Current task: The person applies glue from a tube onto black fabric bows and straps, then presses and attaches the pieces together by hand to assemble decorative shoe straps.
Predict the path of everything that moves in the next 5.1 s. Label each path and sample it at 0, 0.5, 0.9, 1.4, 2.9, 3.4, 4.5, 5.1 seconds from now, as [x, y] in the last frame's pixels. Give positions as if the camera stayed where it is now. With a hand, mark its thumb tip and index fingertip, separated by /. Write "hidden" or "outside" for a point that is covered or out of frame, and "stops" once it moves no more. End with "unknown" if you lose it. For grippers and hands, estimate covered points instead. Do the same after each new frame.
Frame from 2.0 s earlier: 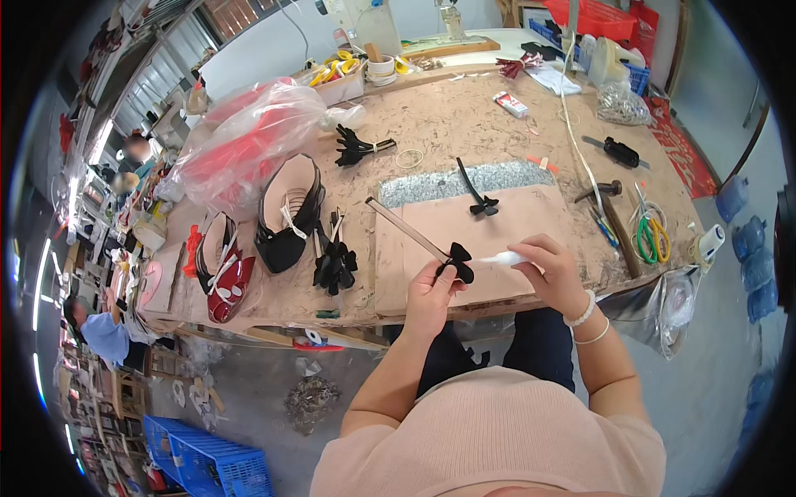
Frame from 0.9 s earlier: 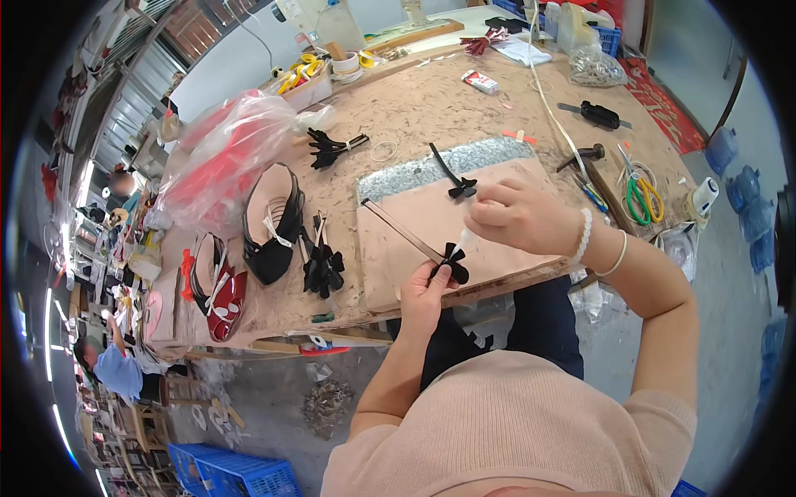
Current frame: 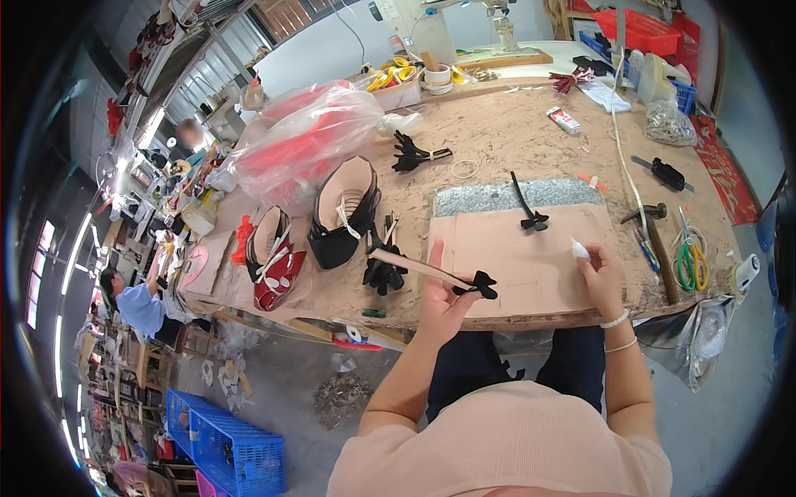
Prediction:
small white glue bottle: [580, 251] [544, 274] [531, 275] [531, 266] [523, 268] [599, 239] stops
black strap with bow: [471, 287] [473, 278] [480, 284] [487, 286] [486, 282] [409, 252] [487, 298] [508, 312]
left hand: [479, 294]/[438, 243] [477, 287]/[467, 264] [486, 291]/[475, 269] [491, 294]/[485, 275] [492, 287]/[492, 276] [410, 255]/[404, 244] [473, 294]/[471, 292] [501, 273]/[505, 285]
right hand: [580, 260]/[583, 252] [564, 277]/[561, 263] [561, 283]/[549, 266] [556, 270]/[545, 256] [549, 271]/[541, 262] [598, 246]/[600, 238] [577, 288]/[582, 270] [504, 312]/[502, 309]

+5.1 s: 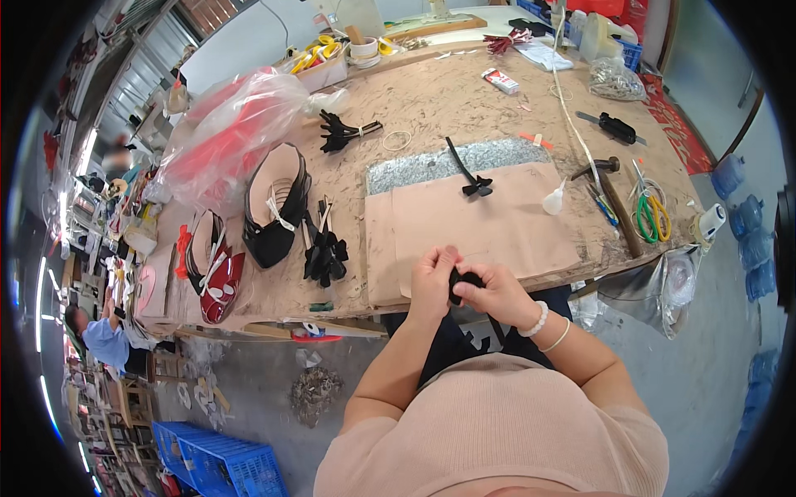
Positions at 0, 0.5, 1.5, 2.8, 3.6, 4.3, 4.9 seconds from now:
left hand: [448, 245]/[454, 258] [455, 258]/[450, 261] [408, 275]/[408, 272] [437, 281]/[438, 281] [442, 277]/[451, 285] [452, 278]/[452, 284] [432, 264]/[442, 274]
right hand: [457, 288]/[455, 284] [456, 295]/[456, 299] [463, 285]/[462, 296] [472, 269]/[456, 298] [469, 274]/[471, 292] [459, 281]/[455, 292] [453, 288]/[449, 291]

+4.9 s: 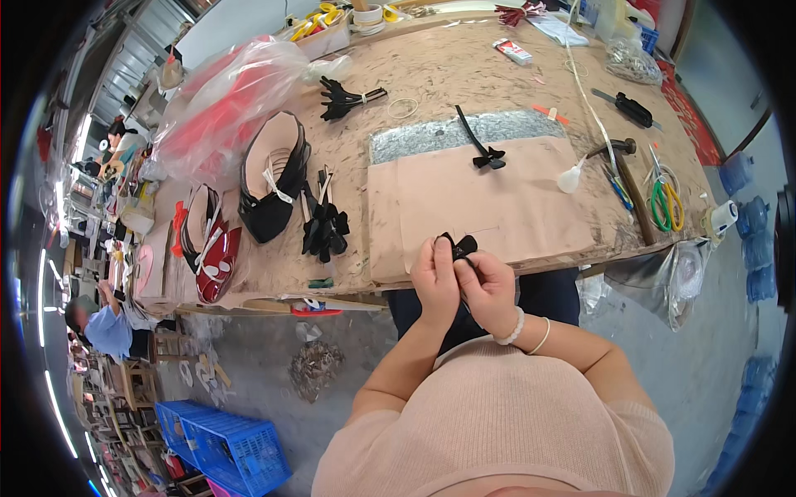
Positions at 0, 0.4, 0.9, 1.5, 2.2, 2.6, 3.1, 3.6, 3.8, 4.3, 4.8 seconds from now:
black strap with bow: [459, 253] [456, 255] [462, 255] [463, 261] [473, 255] [482, 213] [486, 211] [486, 211] [483, 216] [491, 233] [491, 238]
left hand: [440, 240]/[450, 251] [425, 250]/[455, 264] [449, 245]/[449, 263] [448, 255]/[461, 268] [460, 261]/[468, 258] [435, 260]/[431, 223] [527, 322]/[499, 255] [480, 233]/[473, 219] [475, 206]/[465, 191] [471, 235]/[464, 209] [468, 242]/[464, 217]
right hand: [461, 266]/[457, 269] [472, 253]/[465, 263] [466, 268]/[462, 273] [481, 256]/[476, 269] [489, 247]/[484, 248] [485, 241]/[495, 210] [514, 245]/[503, 241] [543, 223]/[536, 223] [512, 227]/[516, 213] [510, 225]/[500, 236] [509, 233]/[499, 244]

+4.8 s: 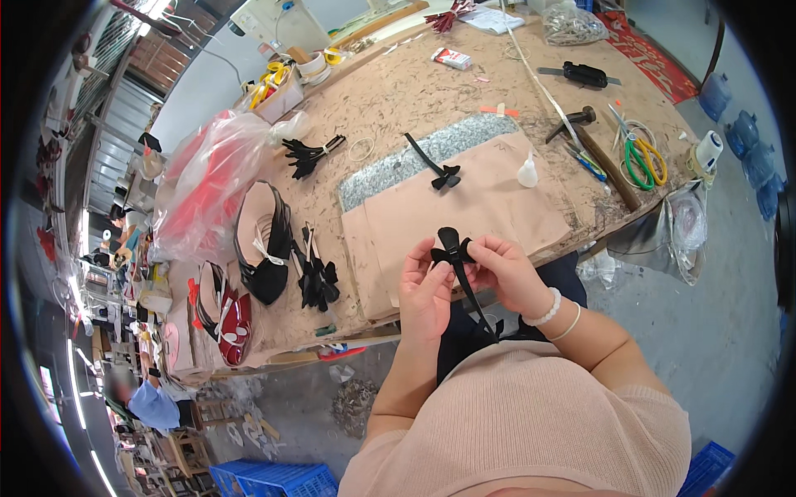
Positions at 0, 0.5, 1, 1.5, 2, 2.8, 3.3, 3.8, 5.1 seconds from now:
black strap with bow: [455, 257] [471, 260] [457, 268] [457, 268] [460, 264] [461, 267] [367, 159] stops
black strap with bow: [443, 175] [443, 175] [443, 175] [443, 175] [443, 175] [443, 175] [443, 175] [467, 238] [466, 240]
left hand: [439, 265]/[431, 241] [461, 270]/[459, 266] [441, 271]/[443, 267] [444, 273]/[446, 267] [459, 274]/[454, 265] [453, 275]/[455, 268] [423, 187]/[420, 157] [458, 251]/[460, 239] [463, 245]/[467, 241]
right hand: [475, 246]/[468, 259] [467, 252]/[464, 260] [470, 252]/[461, 267] [471, 255]/[463, 268] [469, 259]/[463, 263] [469, 254]/[467, 268] [470, 256]/[470, 246] [483, 240]/[476, 241] [466, 234]/[465, 237]

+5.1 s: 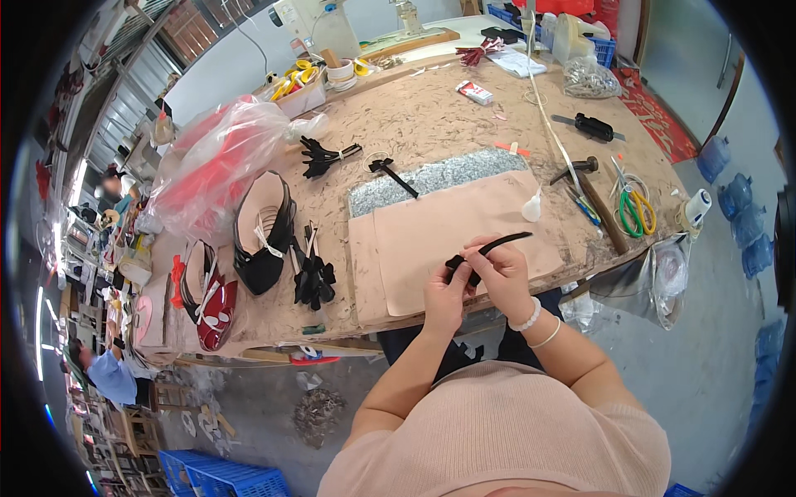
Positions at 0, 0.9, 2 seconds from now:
black strap with bow: [468, 261] [465, 270] [432, 257]
left hand: [464, 266]/[468, 263] [461, 289]/[448, 262] [432, 267]/[431, 253]
right hand: [471, 254]/[469, 258] [473, 260]/[469, 265] [529, 216]/[531, 203]

